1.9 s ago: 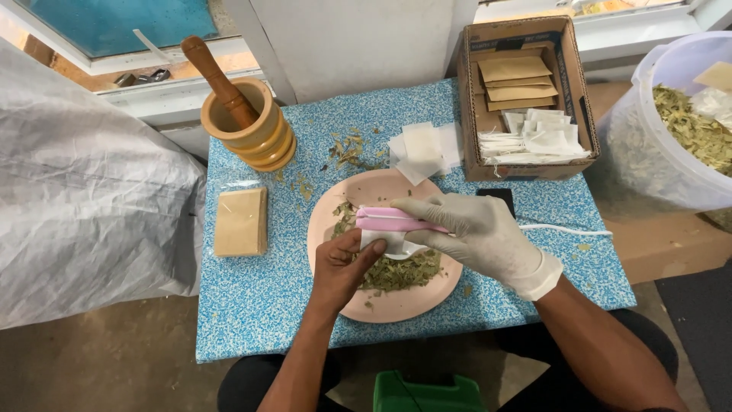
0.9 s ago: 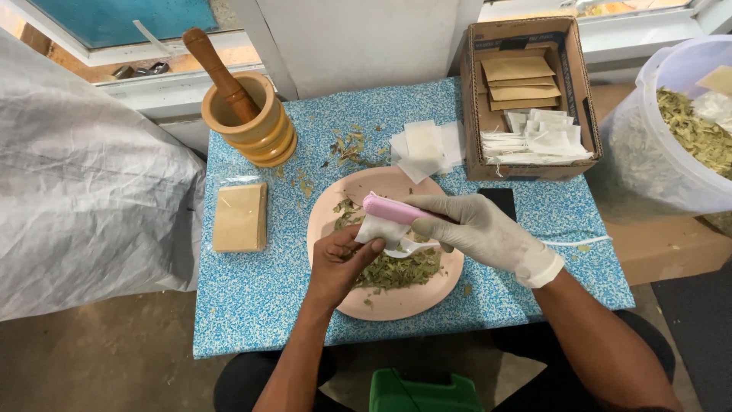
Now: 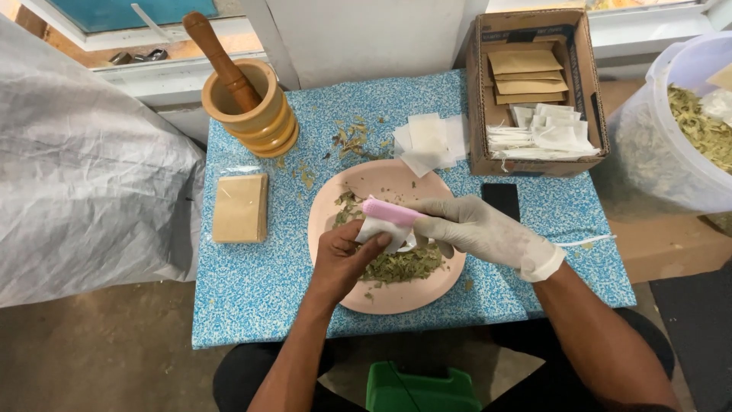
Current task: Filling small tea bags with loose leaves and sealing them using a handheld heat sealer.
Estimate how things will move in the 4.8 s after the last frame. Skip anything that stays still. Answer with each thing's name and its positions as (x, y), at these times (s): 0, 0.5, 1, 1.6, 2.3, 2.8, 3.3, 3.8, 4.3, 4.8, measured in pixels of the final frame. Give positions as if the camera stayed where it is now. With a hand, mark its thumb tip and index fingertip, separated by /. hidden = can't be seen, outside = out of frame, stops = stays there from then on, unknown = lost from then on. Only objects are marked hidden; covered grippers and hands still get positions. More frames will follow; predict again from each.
pink handheld heat sealer: (408, 216) (427, 177) (443, 191) (439, 195) (428, 199) (421, 214) (407, 225) (407, 219) stops
filled white tea bag: (383, 232) (372, 220) (374, 220) (361, 216) (381, 224) (357, 209) (359, 204) (367, 207) (360, 214) (364, 216)
left hand: (390, 239)/(390, 231) (373, 227)/(373, 223) (373, 226)/(360, 228) (355, 217)/(360, 189) (376, 227)/(387, 195) (353, 216)/(350, 186) (353, 217)/(341, 187) (373, 221)/(338, 186) (375, 224)/(343, 186) (367, 221)/(370, 205)
right hand: (412, 222)/(400, 207) (435, 191)/(422, 172) (434, 215)/(420, 161) (408, 225)/(413, 192) (407, 222)/(412, 191) (404, 242)/(398, 169) (393, 248)/(379, 193) (395, 243)/(397, 196) (398, 239)/(396, 204) (404, 234)/(402, 199)

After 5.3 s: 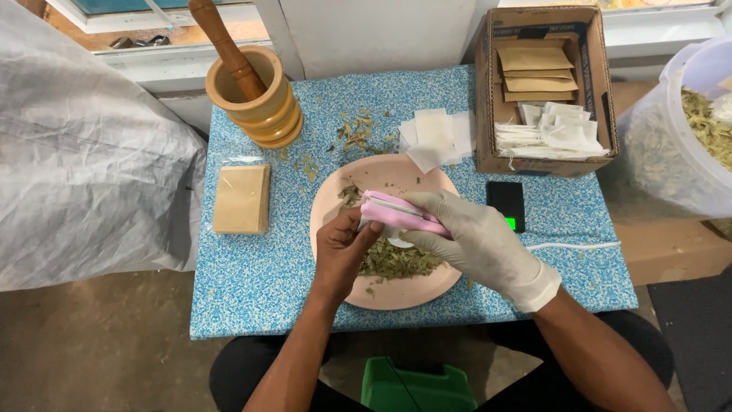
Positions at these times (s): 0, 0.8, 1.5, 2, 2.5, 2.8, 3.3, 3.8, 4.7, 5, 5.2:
pink handheld heat sealer: (412, 216) (412, 217) (411, 217) (412, 216) (411, 216) (411, 217) (411, 218) (409, 218) (431, 225) (440, 234) (441, 238)
filled white tea bag: (373, 223) (377, 229) (376, 228) (376, 228) (376, 227) (376, 228) (376, 228) (376, 229) (406, 239) (412, 243) (412, 245)
left hand: (382, 220)/(385, 213) (389, 225)/(392, 216) (385, 222)/(391, 212) (389, 225)/(394, 215) (387, 224)/(393, 215) (387, 225)/(393, 214) (388, 227)/(393, 217) (391, 227)/(393, 215) (401, 227)/(409, 227) (407, 235)/(413, 227) (413, 244)/(415, 228)
right hand: (403, 238)/(401, 199) (401, 240)/(400, 202) (398, 240)/(399, 200) (403, 238)/(399, 201) (402, 240)/(401, 203) (401, 238)/(400, 204) (402, 238)/(399, 205) (401, 237)/(399, 200) (420, 240)/(424, 204) (422, 250)/(424, 210) (422, 255)/(424, 217)

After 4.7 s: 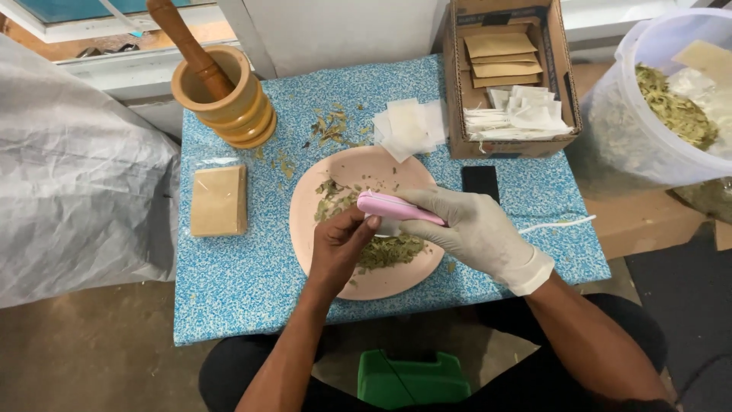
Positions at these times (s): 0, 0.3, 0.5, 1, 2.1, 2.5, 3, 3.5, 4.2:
pink handheld heat sealer: (405, 209) (412, 215) (414, 218) (428, 200) (539, 183) (544, 196) (546, 202) (550, 210) (550, 210)
filled white tea bag: (384, 227) (390, 230) (391, 233) (383, 224) (339, 192) (343, 191) (369, 208) (382, 216) (372, 214)
left hand: (378, 215)/(387, 215) (385, 223)/(391, 214) (392, 231)/(393, 216) (386, 220)/(382, 190) (334, 205)/(333, 187) (337, 203)/(338, 189) (359, 219)/(366, 210) (372, 231)/(379, 222) (366, 216)/(369, 211)
right hand: (397, 226)/(399, 191) (399, 235)/(400, 196) (400, 240)/(400, 203) (422, 218)/(424, 184) (531, 202)/(537, 167) (534, 211)/(555, 193) (540, 187)/(549, 188) (368, 231)/(346, 165) (385, 205)/(367, 162)

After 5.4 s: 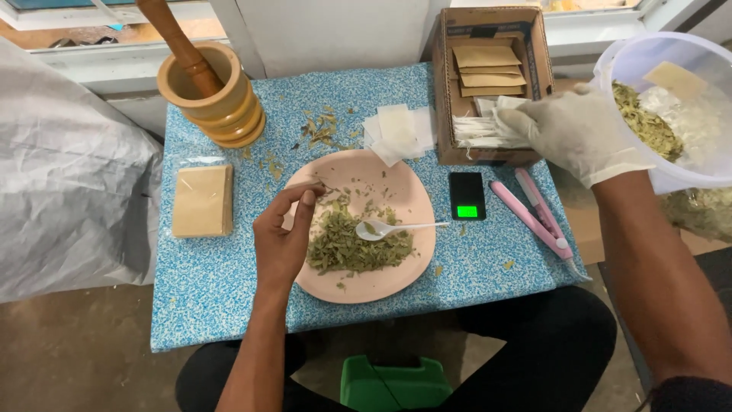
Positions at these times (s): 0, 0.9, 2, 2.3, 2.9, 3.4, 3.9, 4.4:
empty white tea bag: (390, 152) (383, 152) (347, 205) (345, 203) (356, 197) (361, 193) (368, 196) (363, 192)
left hand: (311, 196)/(322, 193) (281, 187)/(296, 180) (345, 204)/(341, 201) (335, 204)/(341, 194) (354, 206)/(358, 194) (360, 206)/(362, 192) (358, 209)/(365, 195) (345, 203)/(355, 180)
right hand: (499, 117)/(521, 125) (390, 165)/(396, 154) (374, 182)/(368, 192) (381, 185)/(355, 175) (371, 205)/(371, 192) (368, 205)/(362, 200) (369, 202)/(375, 192) (367, 205)/(371, 197)

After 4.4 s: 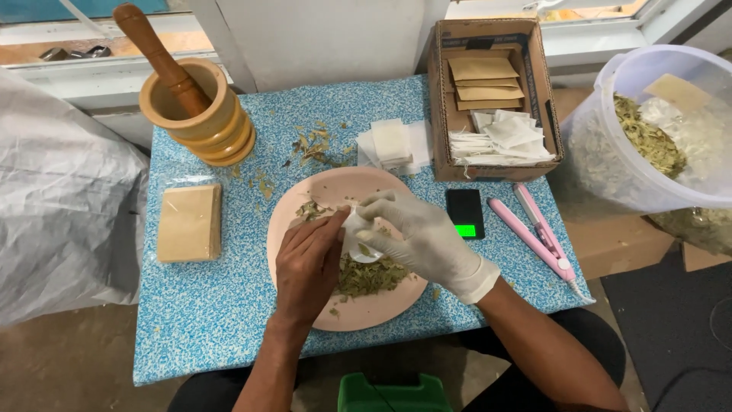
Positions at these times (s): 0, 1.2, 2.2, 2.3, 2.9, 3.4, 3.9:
empty white tea bag: (356, 221) (358, 231) (299, 213) (297, 212) (293, 216) (293, 219) (293, 226)
white plastic spoon: (371, 252) (371, 252) (371, 252) (371, 252) (381, 249) (404, 240) (420, 263)
left hand: (338, 229)/(348, 205) (363, 251)/(356, 220) (309, 223)/(294, 203) (308, 222)/(292, 200) (299, 231)/(285, 207) (299, 232)/(284, 209) (300, 238)/(287, 214)
right hand: (360, 232)/(364, 223) (362, 237)/(357, 196) (500, 230)/(500, 216) (474, 237)/(471, 223) (401, 244)/(409, 243) (441, 219)/(439, 229) (446, 232)/(455, 247)

